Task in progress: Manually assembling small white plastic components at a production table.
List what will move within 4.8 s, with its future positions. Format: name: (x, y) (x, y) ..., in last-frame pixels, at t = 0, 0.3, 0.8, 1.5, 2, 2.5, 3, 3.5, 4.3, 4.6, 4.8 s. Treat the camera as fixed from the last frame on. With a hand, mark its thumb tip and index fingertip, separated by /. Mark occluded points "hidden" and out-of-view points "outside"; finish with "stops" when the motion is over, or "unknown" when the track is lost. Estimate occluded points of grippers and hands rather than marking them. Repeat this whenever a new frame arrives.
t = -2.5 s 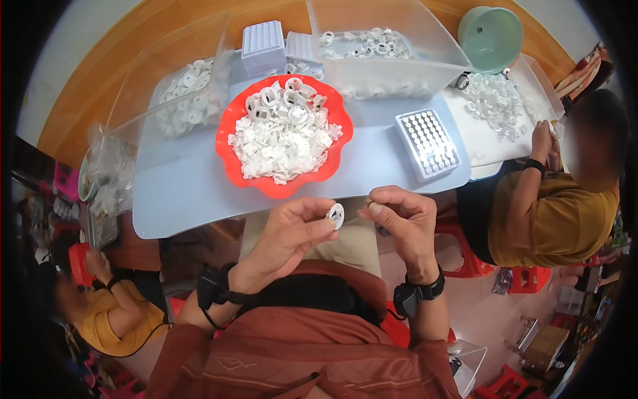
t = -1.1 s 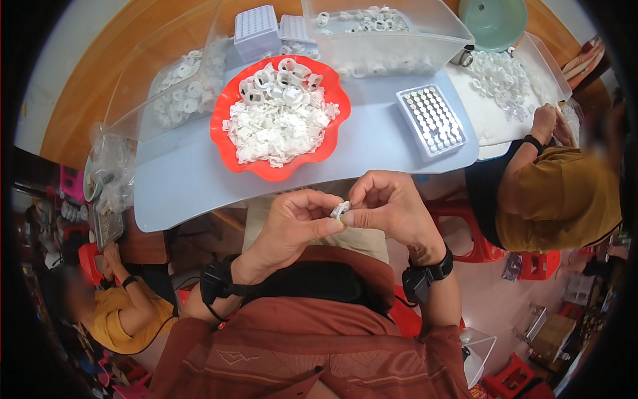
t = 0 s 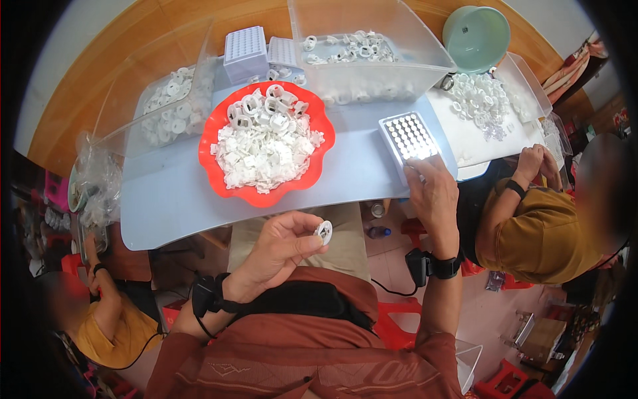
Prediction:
round white plastic housing: (327, 231) (324, 236) (328, 224) (336, 213) (337, 212) (339, 213) (340, 215) (343, 219) (350, 221) (354, 220) (356, 219)
silver button battery: hidden hidden (413, 175) (341, 215) (341, 217) (342, 217) (343, 219) hidden hidden hidden hidden
right hand: (411, 170)/(412, 164) (410, 170)/(411, 168) (415, 178)/(414, 176) (351, 225)/(349, 213) (352, 225)/(352, 214) (351, 221)/(351, 214) (350, 222)/(356, 214) (347, 223)/(353, 212) (359, 227)/(362, 214) (363, 225)/(368, 210) (366, 228)/(372, 216)

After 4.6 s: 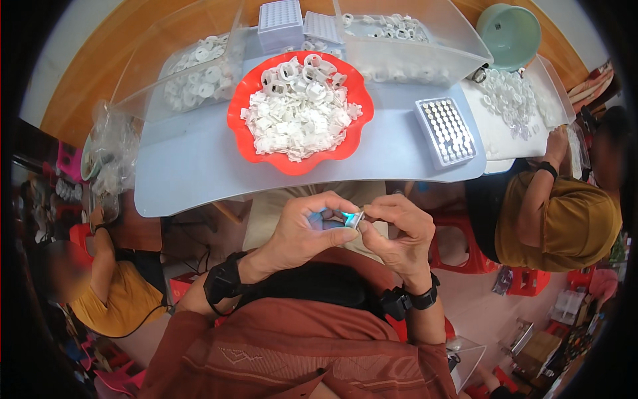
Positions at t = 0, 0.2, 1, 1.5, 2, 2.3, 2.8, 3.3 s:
round white plastic housing: (354, 219) (356, 219) (339, 219) (315, 212) (309, 207) (308, 208) (309, 208) (300, 203)
left hand: (353, 236)/(357, 215) (356, 233)/(359, 213) (333, 230)/(339, 211) (307, 220)/(315, 203) (301, 214)/(308, 195) (299, 214)/(309, 198) (299, 215)/(308, 196) (292, 210)/(300, 191)
right hand: (363, 225)/(368, 210) (366, 228)/(372, 216) (364, 190)/(363, 177) (329, 159)/(332, 157) (338, 151)/(337, 146) (335, 153)/(337, 146) (338, 153)/(335, 145) (343, 148)/(341, 142)

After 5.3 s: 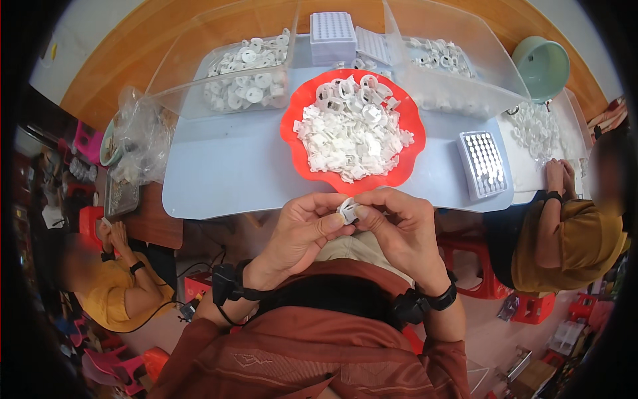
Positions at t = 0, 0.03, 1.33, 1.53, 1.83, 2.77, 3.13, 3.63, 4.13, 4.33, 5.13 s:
round white plastic housing: (348, 210) (348, 211) (367, 226) (367, 225) (366, 223) (354, 210) (310, 159) (239, 52) hidden hidden hidden
small white plastic cover: (351, 209) (351, 210) (369, 225) (369, 226) (367, 223) (355, 210) (310, 159) (239, 52) hidden hidden hidden
left hand: (336, 218)/(349, 199) (337, 218)/(350, 199) (354, 235)/(368, 215) (355, 232)/(370, 212) (352, 227)/(368, 209) (343, 220)/(355, 197) (309, 175)/(310, 147) (238, 63)/(236, 43) (302, 147)/(303, 131) (306, 158)/(305, 144) (308, 171)/(304, 163)
right hand: (361, 212)/(356, 202) (362, 212)/(357, 202) (373, 224)/(373, 213) (375, 226)/(373, 216) (378, 220)/(369, 209) (387, 231)/(380, 217) (389, 235)/(384, 222) (388, 240)/(383, 226) (411, 198)/(409, 185) (407, 160)/(408, 144) (389, 107)/(390, 107)

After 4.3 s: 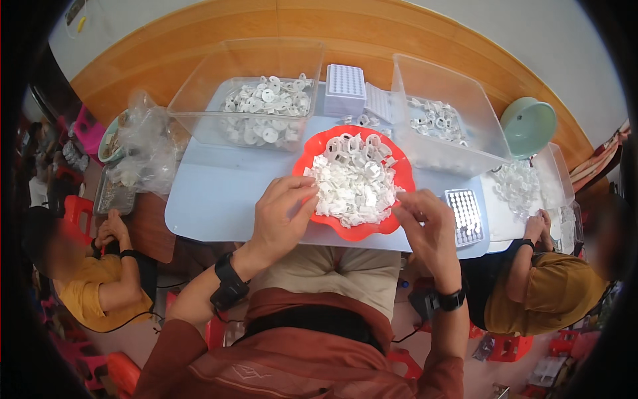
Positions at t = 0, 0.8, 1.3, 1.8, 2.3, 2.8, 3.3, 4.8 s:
round white plastic housing: hidden hidden hidden (343, 219) (352, 230) (362, 234) (359, 239) (374, 249)
left hand: (313, 201)/(315, 190) (314, 213)/(313, 206) (320, 220)/(319, 204) (333, 227)/(340, 205) (339, 234)/(352, 218) (348, 235)/(364, 221) (347, 240)/(359, 226) (364, 251)/(374, 237)
right hand: (400, 212)/(402, 199) (388, 164)/(389, 163) (388, 182)/(391, 181) (353, 236)/(354, 225) (354, 248)/(365, 228) (362, 251)/(373, 225) (437, 240)/(444, 228) (421, 260)/(424, 252)

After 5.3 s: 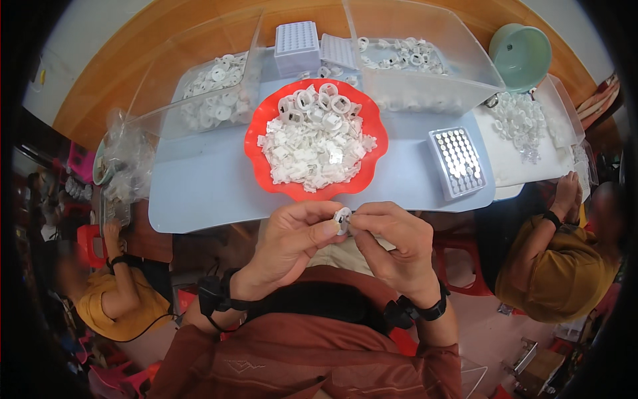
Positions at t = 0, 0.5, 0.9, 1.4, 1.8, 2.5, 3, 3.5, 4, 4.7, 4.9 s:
round white plastic housing: (342, 220) (341, 222) (347, 233) (351, 237) (356, 242) (359, 245) (357, 241) stops
silver button battery: hidden hidden hidden hidden hidden hidden (454, 190) (383, 232) (362, 238) (360, 243) (360, 243)
left hand: (332, 226)/(344, 205) (333, 231)/(342, 211) (340, 243)/(350, 227) (340, 239)/(351, 224) (345, 243)/(355, 229) (350, 246)/(359, 233) (348, 241)/(357, 228) (344, 235)/(356, 224) (343, 234)/(357, 225) (346, 238)/(356, 226) (348, 241)/(357, 229)
right hand: (358, 232)/(355, 221) (354, 232)/(350, 225) (351, 240)/(360, 231) (430, 205)/(432, 197) (460, 183)/(461, 176) (457, 177)/(458, 175) (459, 190)/(460, 188) (390, 240)/(392, 231) (370, 246)/(372, 239) (368, 247)/(370, 242) (366, 248)/(368, 243)

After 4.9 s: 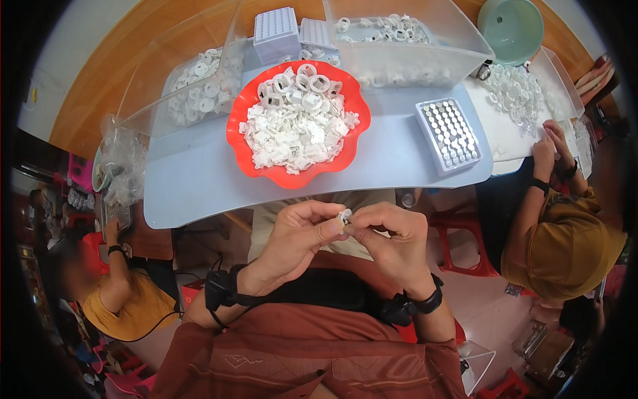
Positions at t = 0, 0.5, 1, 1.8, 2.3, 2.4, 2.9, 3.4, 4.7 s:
round white plastic housing: (345, 218) (345, 219) (349, 227) (350, 238) (346, 238) (345, 238) (327, 229) (308, 225) (286, 215)
left hand: (334, 223)/(343, 209) (336, 225)/(345, 212) (338, 234)/(349, 220) (351, 250)/(355, 231) (347, 251)/(350, 231) (346, 251)/(349, 230) (325, 239)/(333, 221) (301, 232)/(310, 217) (273, 215)/(286, 199)
right hand: (354, 229)/(355, 224) (354, 227)/(357, 221) (353, 231)/(360, 223) (361, 246)/(366, 235) (358, 246)/(362, 237) (356, 245)/(360, 239) (351, 225)/(348, 215) (321, 140)/(328, 133) (305, 211)/(290, 195)

